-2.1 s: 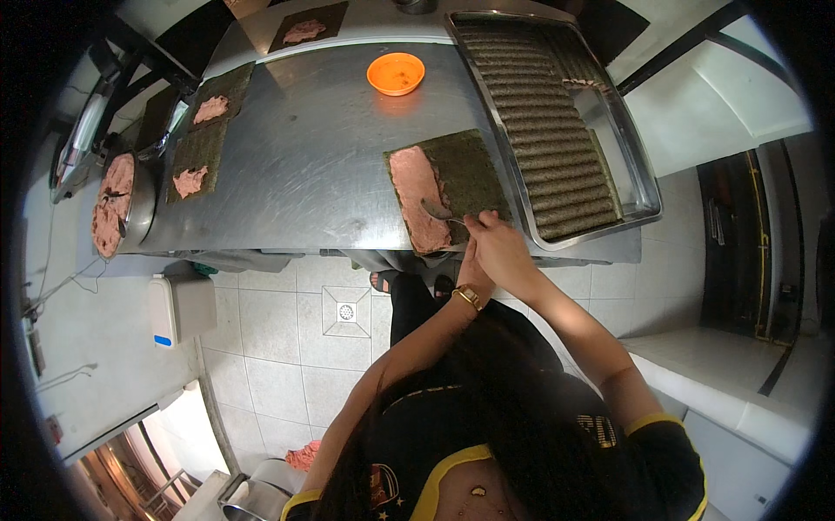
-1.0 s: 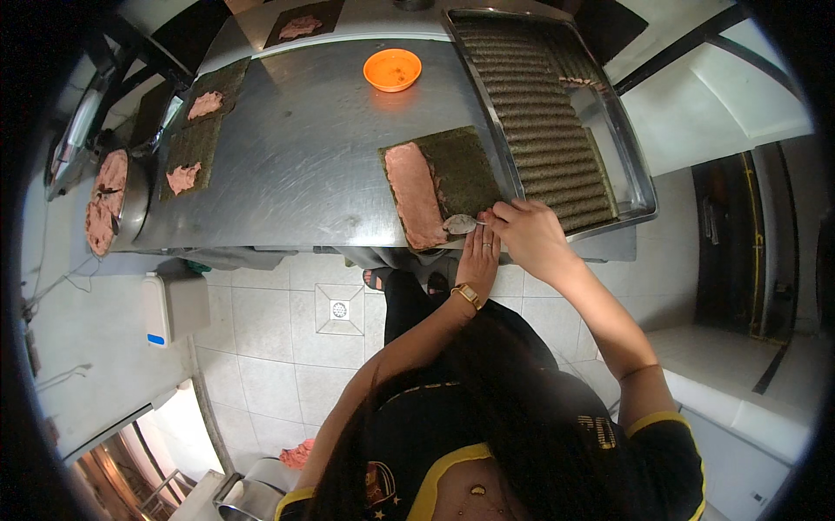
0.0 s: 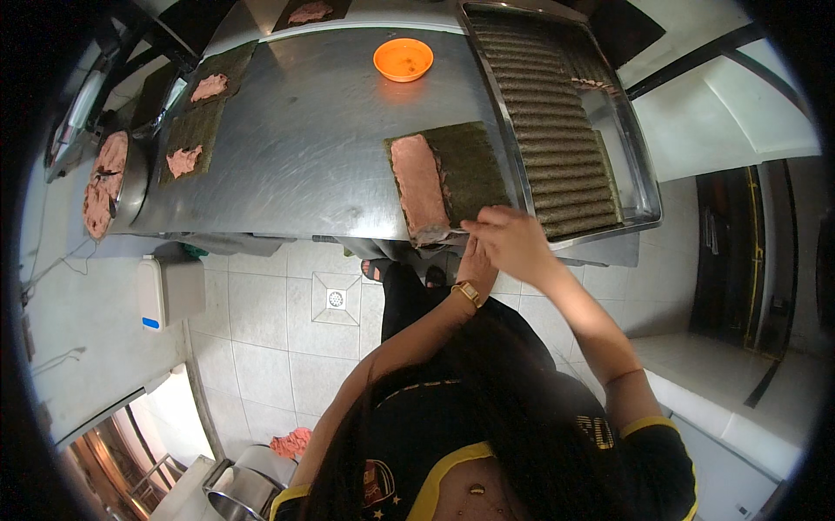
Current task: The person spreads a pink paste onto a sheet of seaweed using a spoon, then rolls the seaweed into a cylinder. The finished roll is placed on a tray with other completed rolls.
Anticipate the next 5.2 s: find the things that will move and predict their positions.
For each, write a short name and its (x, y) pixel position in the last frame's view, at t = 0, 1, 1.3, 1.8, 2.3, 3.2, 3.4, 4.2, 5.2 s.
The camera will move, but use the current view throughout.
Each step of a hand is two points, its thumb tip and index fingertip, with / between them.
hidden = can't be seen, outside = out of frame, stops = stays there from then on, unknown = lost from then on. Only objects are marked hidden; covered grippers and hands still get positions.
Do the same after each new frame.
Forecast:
metal spoon: (451, 232) (439, 200) (447, 176) (457, 233) (432, 252) (441, 257) (461, 236) (428, 130) (427, 124)
right hand: (484, 239)/(470, 225) (465, 192)/(449, 189) (476, 182)/(465, 176) (491, 238)/(479, 225) (470, 267)/(456, 248) (476, 269)/(461, 252) (492, 245)/(477, 230) (451, 127)/(440, 123) (456, 113)/(439, 113)

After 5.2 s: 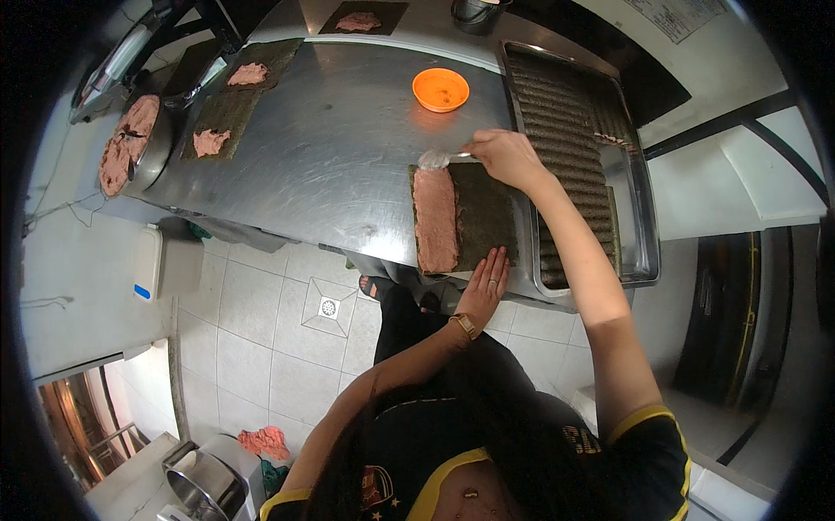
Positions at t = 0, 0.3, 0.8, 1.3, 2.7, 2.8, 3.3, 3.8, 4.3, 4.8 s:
metal spoon: (453, 156) (454, 144) (488, 186) (474, 201) (460, 222) (453, 227) (453, 213) (451, 198) (446, 190) (450, 227)
left hand: (493, 288)/(504, 259) (495, 287)/(504, 258) (498, 286)/(507, 257) (499, 287)/(507, 258) (500, 302)/(508, 278) (500, 300)/(508, 276) (502, 296)/(510, 272) (505, 288)/(510, 259) (503, 287)/(509, 259) unknown
right hand: (481, 151)/(465, 148) (484, 146)/(471, 142) (512, 196)/(501, 194) (503, 216)/(490, 206) (478, 258)/(475, 233) (472, 260)/(468, 235) (470, 246)/(465, 218) (465, 231)/(461, 206) (462, 220)/(453, 196) (472, 262)/(466, 234)

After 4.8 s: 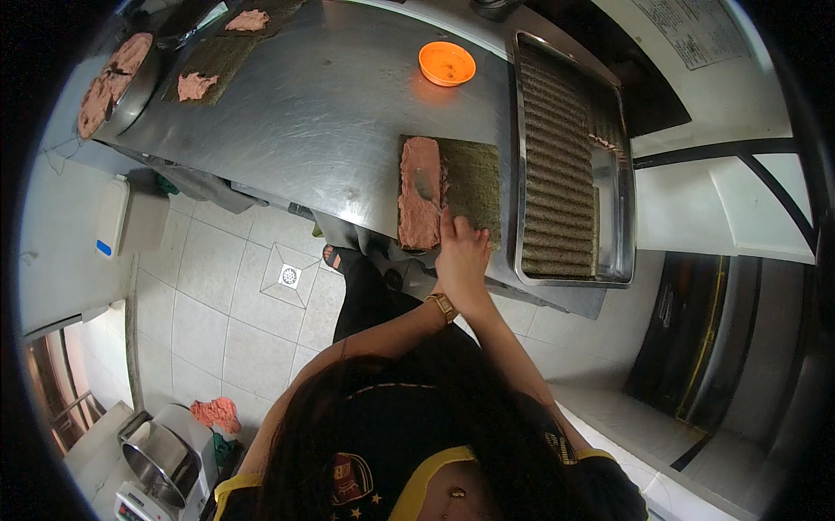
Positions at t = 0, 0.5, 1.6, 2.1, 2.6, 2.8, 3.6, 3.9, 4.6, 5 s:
metal spoon: (433, 202) (430, 221) (421, 253) (417, 261) (437, 216) (444, 170) (440, 152) (446, 173) (445, 171) (448, 223)
right hand: (452, 240)/(449, 211) (446, 258)/(446, 227) (443, 287)/(433, 258) (444, 290)/(437, 259) (473, 227)/(456, 210) (476, 184)/(461, 170) (475, 159)/(458, 149) (479, 174)/(461, 166) (484, 178)/(464, 165) (486, 228)/(466, 214)

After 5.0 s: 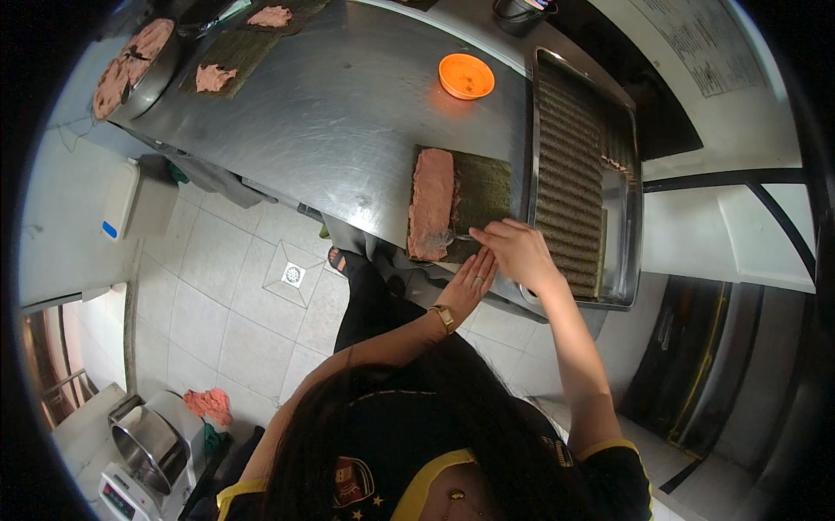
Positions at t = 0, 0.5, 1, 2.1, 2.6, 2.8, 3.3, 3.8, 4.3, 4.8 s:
metal spoon: (457, 237) (462, 166) (489, 165) (456, 188) (474, 165) (486, 161) (477, 141) (455, 136) (455, 168) (461, 176)
right hand: (494, 245)/(475, 229) (497, 174)/(479, 160) (509, 182)/(497, 165) (466, 220)/(463, 202) (504, 177)/(494, 172) (514, 164)/(500, 158) (511, 136)/(493, 136) (487, 124)/(471, 127) (485, 160)/(473, 157) (490, 169)/(479, 166)

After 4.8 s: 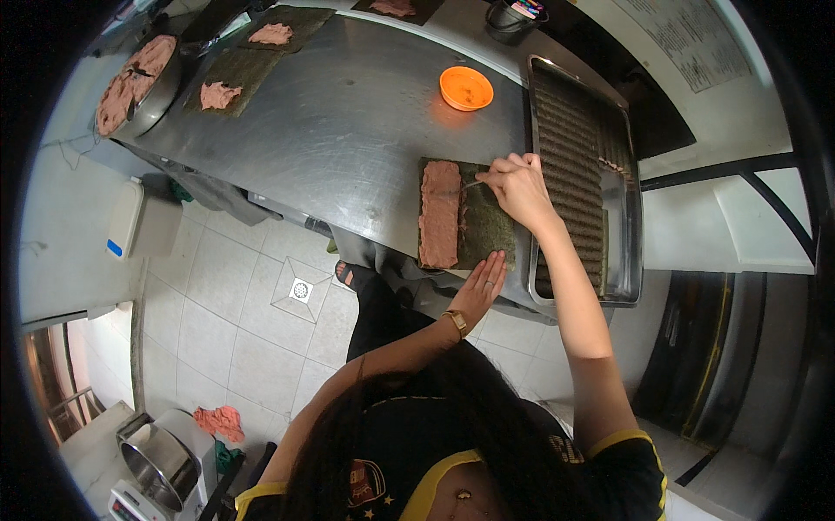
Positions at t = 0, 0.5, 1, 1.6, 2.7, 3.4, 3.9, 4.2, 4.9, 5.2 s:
metal spoon: (467, 185) (475, 181) (477, 193) (478, 238) (467, 267) (473, 175) (490, 200) (479, 183) (479, 286) (488, 223)
right hand: (495, 177)/(485, 175) (505, 189)/(494, 180) (506, 204)/(495, 192) (500, 242)/(492, 237) (498, 281)/(488, 263) (502, 186)/(492, 176) (519, 223)/(509, 210) (501, 202)/(497, 192) (504, 301)/(496, 287) (508, 254)/(504, 239)

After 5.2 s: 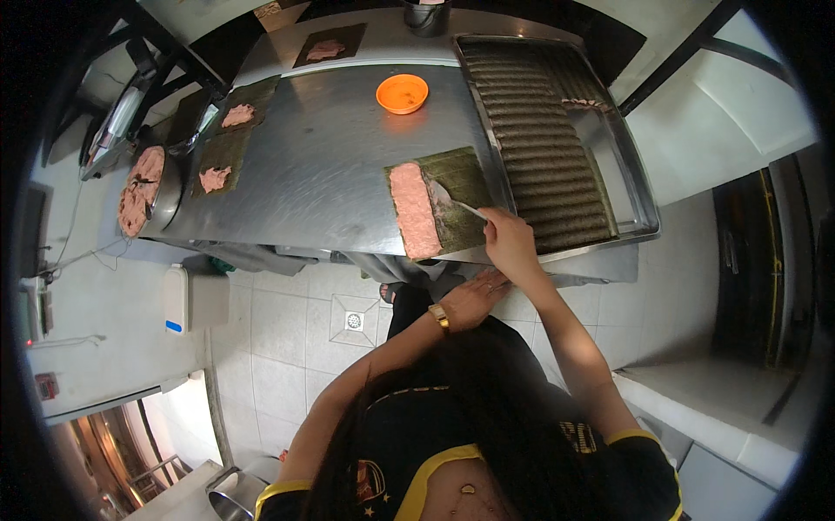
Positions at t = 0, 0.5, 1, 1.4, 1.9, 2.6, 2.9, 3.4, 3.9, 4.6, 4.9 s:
metal spoon: (458, 203) (431, 233) (430, 209) (447, 224) (458, 243) (430, 286) (467, 202) (439, 123) (431, 121) stops
left hand: (485, 302)/(503, 284) (386, 311)/(396, 297) (377, 269)/(386, 253) (365, 238)/(372, 221) (372, 214)/(380, 203) (379, 177)/(382, 169) (388, 172)/(391, 168) (367, 210)/(366, 208) (380, 256)/(384, 265) (395, 244)/(406, 248) (401, 211)/(408, 208)
right hand: (488, 225)/(481, 212) (458, 256)/(451, 235) (452, 237)/(447, 214) (472, 257)/(464, 230) (477, 293)/(472, 258) (467, 321)/(457, 290) (482, 229)/(475, 217) (456, 139)/(451, 135) (431, 271)/(432, 260) (429, 264)/(432, 255) (440, 262)/(443, 257)

